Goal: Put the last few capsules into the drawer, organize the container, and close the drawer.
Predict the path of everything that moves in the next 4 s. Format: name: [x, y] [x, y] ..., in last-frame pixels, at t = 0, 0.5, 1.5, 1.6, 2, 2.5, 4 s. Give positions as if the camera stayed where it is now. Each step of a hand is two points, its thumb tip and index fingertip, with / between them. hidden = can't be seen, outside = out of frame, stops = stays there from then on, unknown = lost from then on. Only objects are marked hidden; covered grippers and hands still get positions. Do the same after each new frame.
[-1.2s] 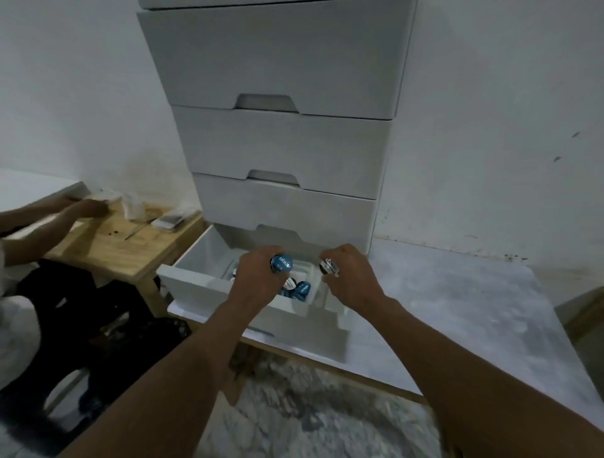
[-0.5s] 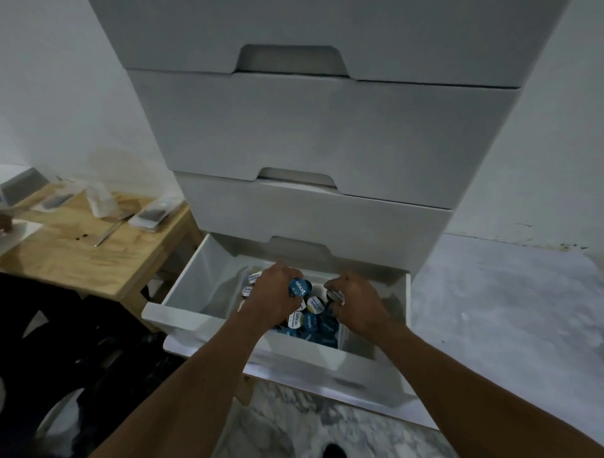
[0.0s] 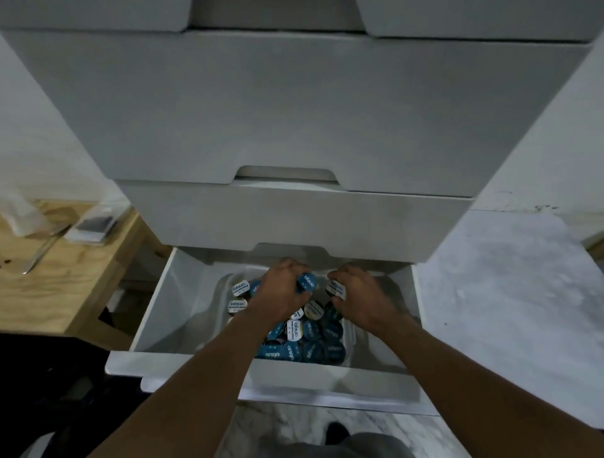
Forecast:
blue-lidded coffee capsule: [307, 282] [311, 285] [314, 290] [314, 290] [314, 291] [294, 295] hidden
left hand: [311, 293]/[310, 267] [310, 292]/[315, 268] [316, 304]/[313, 283] [317, 306]/[312, 283] [316, 302]/[313, 282] [293, 294]/[287, 276] [216, 369]/[218, 360]
right hand: [336, 297]/[329, 274] [337, 293]/[330, 275] [329, 307]/[329, 295] [328, 305]/[328, 291] [333, 306]/[331, 293] [327, 298]/[331, 280] [310, 378]/[313, 370]

